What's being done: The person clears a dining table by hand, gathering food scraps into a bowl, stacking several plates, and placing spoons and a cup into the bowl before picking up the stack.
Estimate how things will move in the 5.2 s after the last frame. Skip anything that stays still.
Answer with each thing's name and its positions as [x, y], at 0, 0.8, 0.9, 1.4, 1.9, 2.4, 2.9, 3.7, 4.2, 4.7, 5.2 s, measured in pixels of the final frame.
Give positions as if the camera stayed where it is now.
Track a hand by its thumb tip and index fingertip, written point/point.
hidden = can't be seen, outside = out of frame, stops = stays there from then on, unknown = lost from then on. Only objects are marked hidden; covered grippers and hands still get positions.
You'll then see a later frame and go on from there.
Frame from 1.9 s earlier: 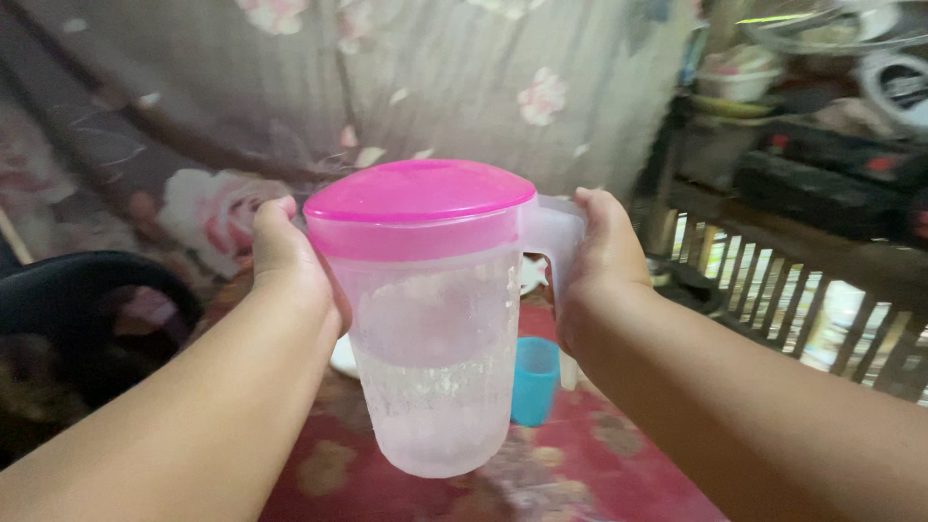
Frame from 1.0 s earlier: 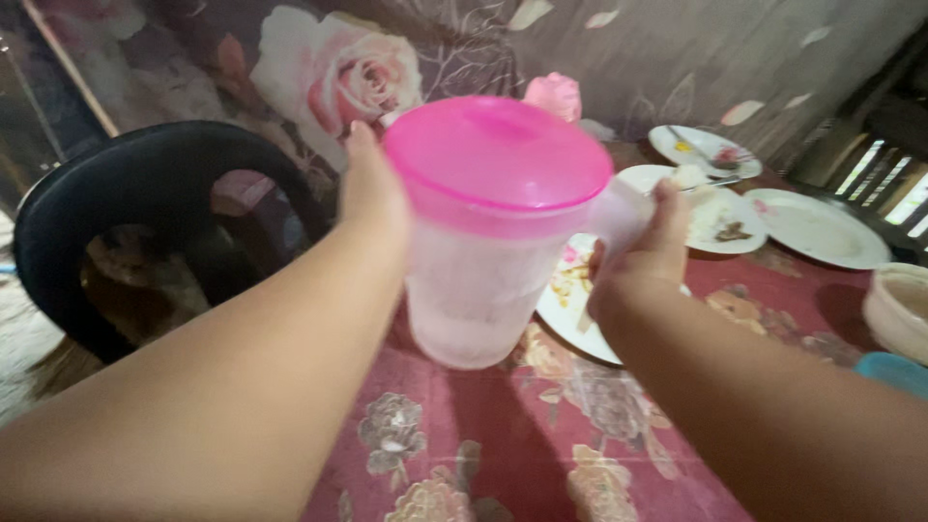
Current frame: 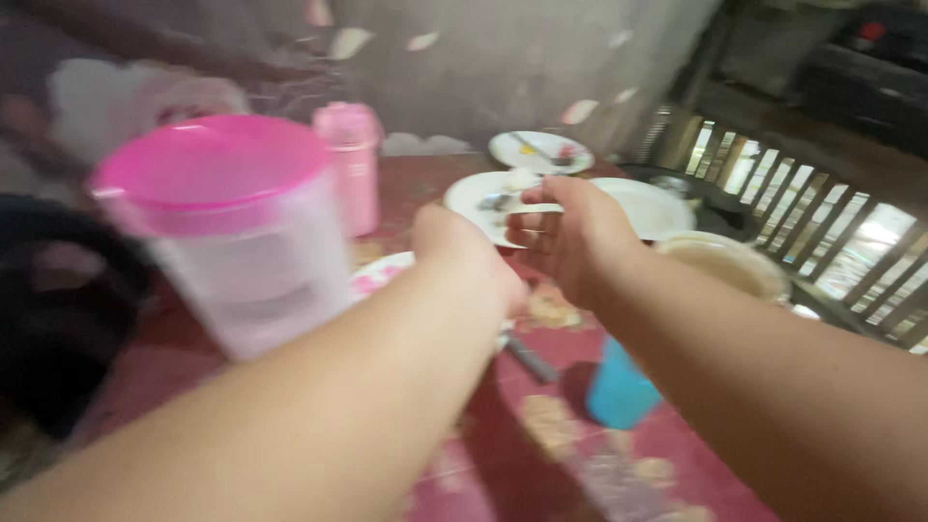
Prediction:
clear pitcher with pink lid: [239, 239] [239, 239] [239, 239] [239, 239] [239, 239] [239, 239] [239, 239] [239, 239] [239, 239] [239, 239] [276, 280]
blue plastic cup: [624, 389] [624, 389] [624, 389] [624, 389] [624, 389] [624, 389] [624, 389] [705, 361] [591, 324] [103, 372] outside
white plate with leftover rice: [490, 203] [490, 203] [490, 203] [502, 211] [501, 229] [528, 273] [543, 296] [583, 283] stops
left hand: [447, 212]/[483, 206] [580, 247]/[564, 255] [550, 233]/[536, 242] [490, 236]/[496, 234] [497, 262]/[501, 260] [518, 317]/[524, 321] [547, 341]/[546, 364] [588, 321]/[580, 339] [537, 271]/[521, 242] [237, 349]/[170, 282] [106, 315]/outside
right hand: [543, 185]/[527, 197] [644, 258]/[641, 281] [642, 250]/[636, 264] [650, 240]/[631, 251] [694, 289]/[657, 320] [746, 309]/[706, 324] [716, 304]/[698, 330] [650, 395]/[607, 317] [544, 315]/[520, 267] [337, 223]/[339, 214] [377, 201]/[369, 212]

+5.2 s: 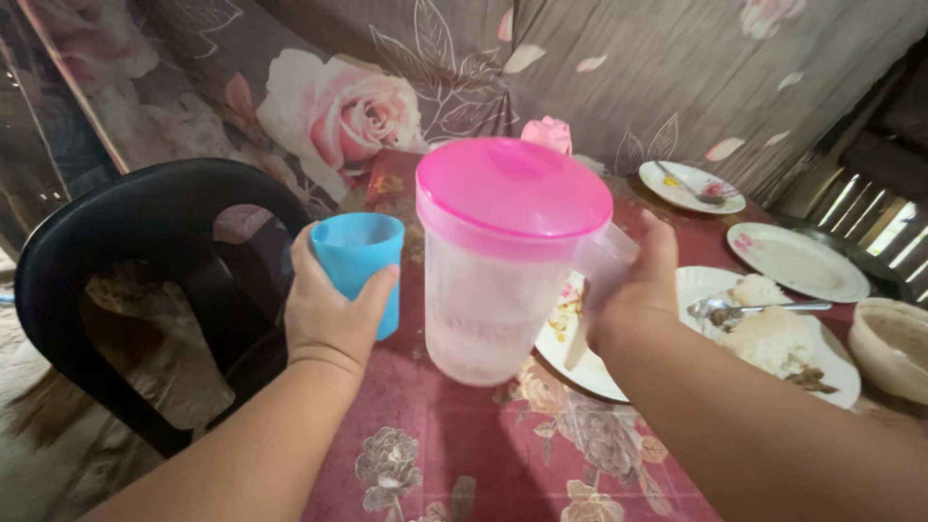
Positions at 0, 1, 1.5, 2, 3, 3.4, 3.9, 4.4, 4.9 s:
clear pitcher with pink lid: [500, 264] [635, 250] [698, 238] [700, 239] [561, 259] [516, 266] [454, 243] stops
blue plastic cup: [360, 271] [437, 246] [470, 249] [475, 257] [407, 258] [422, 267] [722, 277] outside outside
dirty cream bowl: [893, 348] [893, 348] [893, 348] [893, 348] [893, 348] [893, 348] [893, 348] [893, 348] [863, 336]
left hand: [390, 268]/[312, 222] [470, 282]/[418, 197] [501, 280]/[460, 200] [508, 285]/[464, 210] [435, 275]/[374, 203] [450, 289]/[387, 203] [769, 290]/[678, 202] outside [866, 350]/[804, 337]
right hand: [649, 210]/[616, 218] [808, 64]/[778, 107] [866, 30]/[809, 78] [872, 32]/[809, 81] [775, 160]/[719, 166] [677, 224]/[636, 223] [761, 218]/[727, 218] outside/[927, 357] outside

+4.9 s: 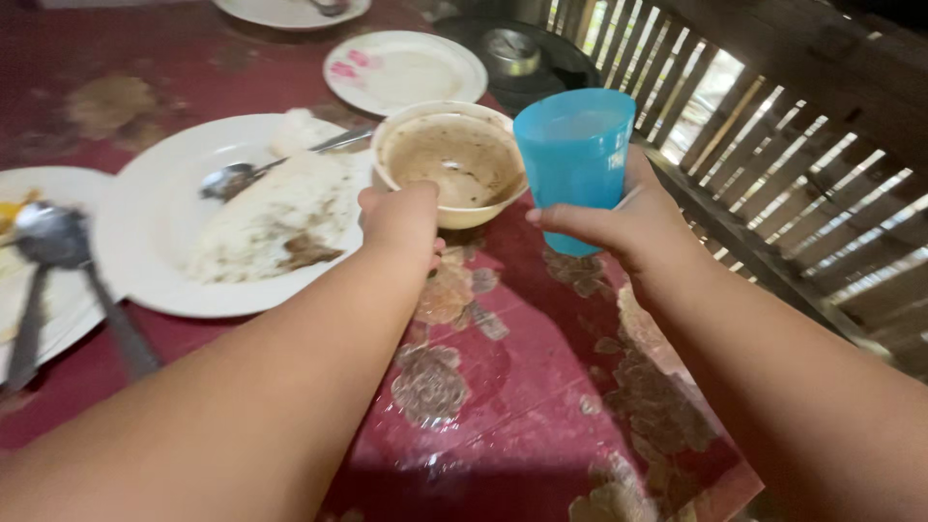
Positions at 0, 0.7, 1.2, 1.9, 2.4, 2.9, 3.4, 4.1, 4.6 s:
blue plastic cup: [576, 167] [561, 194] [547, 230] [588, 226] [579, 243] [587, 240] stops
dirty cream bowl: [451, 164] [457, 229] [441, 256] [460, 256] [440, 254] [432, 250] [347, 280] [233, 318] [148, 309]
left hand: [423, 191]/[382, 191] [413, 273]/[412, 269] [375, 241]/[326, 201] [441, 237]/[433, 218] [370, 266]/[349, 238] [334, 270]/[345, 226] [350, 344]/[318, 252] [249, 367]/[282, 324] [311, 339]/[343, 285]
right hand: [540, 219]/[575, 150] [559, 263]/[593, 165] [564, 300]/[576, 183] [557, 265]/[584, 196] [583, 294]/[615, 238] [582, 214]/[493, 260] [458, 207]/[375, 218] [302, 224]/[254, 243] [265, 234]/[210, 258]

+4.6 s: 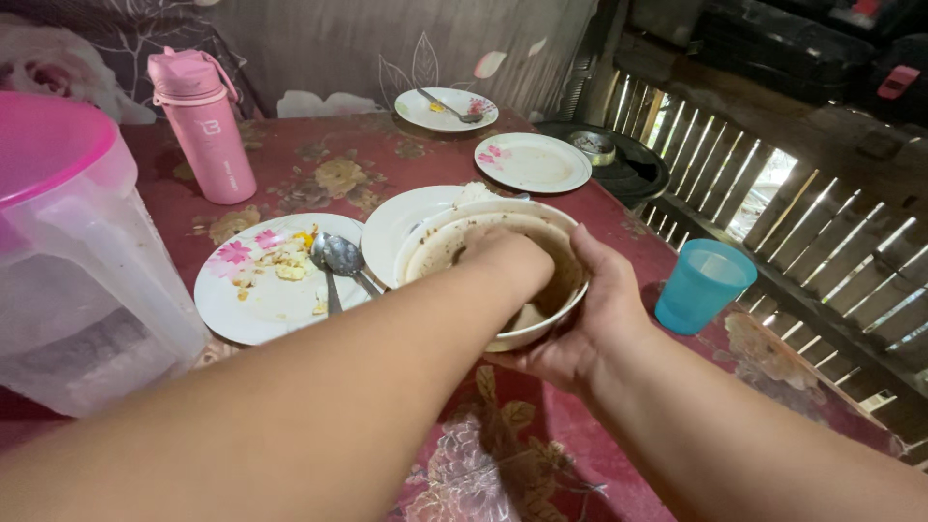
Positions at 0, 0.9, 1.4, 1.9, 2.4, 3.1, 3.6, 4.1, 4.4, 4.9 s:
dirty cream bowl: [490, 273] [519, 296] [495, 267] [519, 259] [555, 249] [498, 267] [526, 256] [554, 250] [514, 274] [514, 264]
left hand: [547, 311]/[551, 286] [487, 302]/[516, 276] [533, 294]/[523, 274] [511, 292]/[506, 251] [506, 291]/[489, 236] [571, 243]/[574, 234] [591, 259]/[585, 256] [583, 312]/[577, 300] [499, 301]/[511, 273] [532, 299]/[540, 270]
right hand: [578, 231]/[508, 252] [576, 226]/[513, 265] [597, 218]/[518, 246] [613, 207]/[547, 237] [636, 186]/[566, 219] [598, 199]/[520, 240] [620, 185]/[560, 213] [657, 198]/[585, 208] [595, 204]/[518, 251] [629, 227]/[544, 250]

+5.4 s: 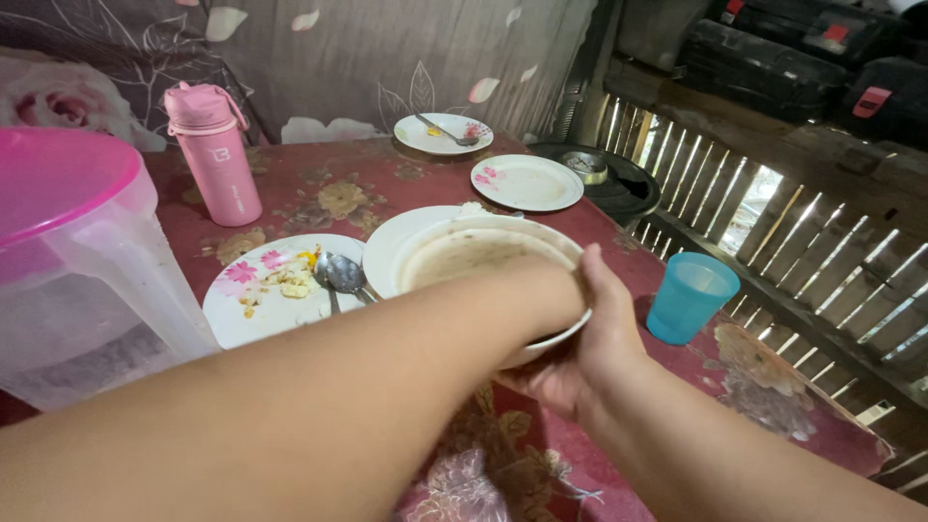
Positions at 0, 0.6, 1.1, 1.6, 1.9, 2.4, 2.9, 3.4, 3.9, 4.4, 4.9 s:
dirty cream bowl: [493, 286] [512, 293] [513, 278] [529, 278] [538, 285] [543, 255] [549, 275] [546, 273] [529, 295] [503, 270] [517, 287]
left hand: [549, 319]/[559, 287] [510, 282]/[502, 265] [574, 308]/[572, 286] [543, 323]/[546, 298] [503, 293]/[524, 261] [547, 303]/[543, 287] [500, 301]/[503, 281] [541, 323]/[541, 301] [492, 301]/[505, 279] [581, 285]/[575, 282] [538, 304]/[537, 247]
right hand: [601, 244]/[517, 275] [593, 233]/[526, 274] [615, 228]/[539, 254] [621, 221]/[561, 253] [599, 210]/[539, 268] [636, 196]/[569, 221] [630, 210]/[569, 247] [630, 213]/[567, 241] [596, 224]/[539, 275] [621, 221]/[539, 255] [608, 232]/[532, 266]

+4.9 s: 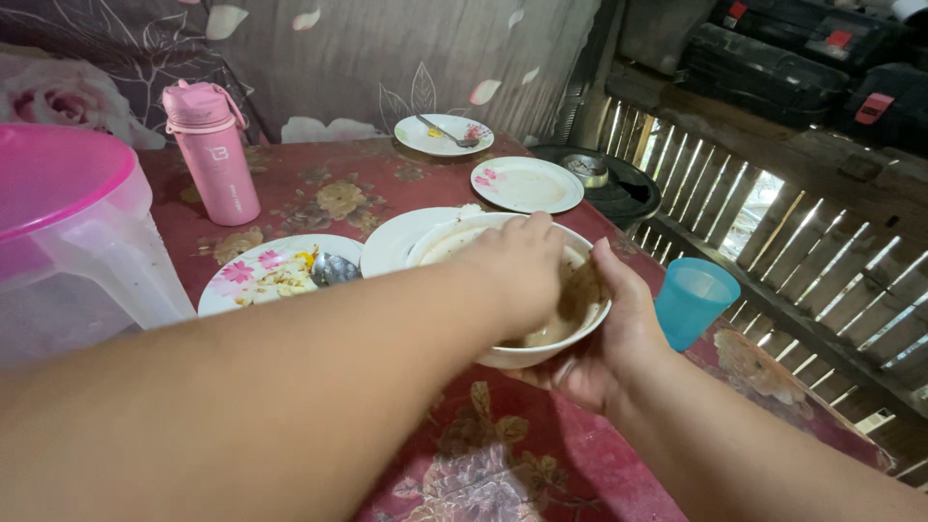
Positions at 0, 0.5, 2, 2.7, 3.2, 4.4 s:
white plate with leftover rice: [402, 241] [402, 241] [402, 241] [402, 241] [402, 241] [462, 225]
dirty cream bowl: [515, 290] [527, 286] [517, 278] [549, 294] [534, 250] [524, 192]
left hand: [536, 308]/[536, 250] [517, 257]/[503, 222] [605, 307]/[601, 316] [564, 339]/[547, 364] [606, 284]/[601, 273] [425, 251]/[418, 239]
right hand: [606, 236]/[530, 269] [611, 224]/[536, 254] [612, 238]/[546, 245] [632, 262]/[585, 259] [607, 207]/[558, 234] [542, 189]/[559, 158]

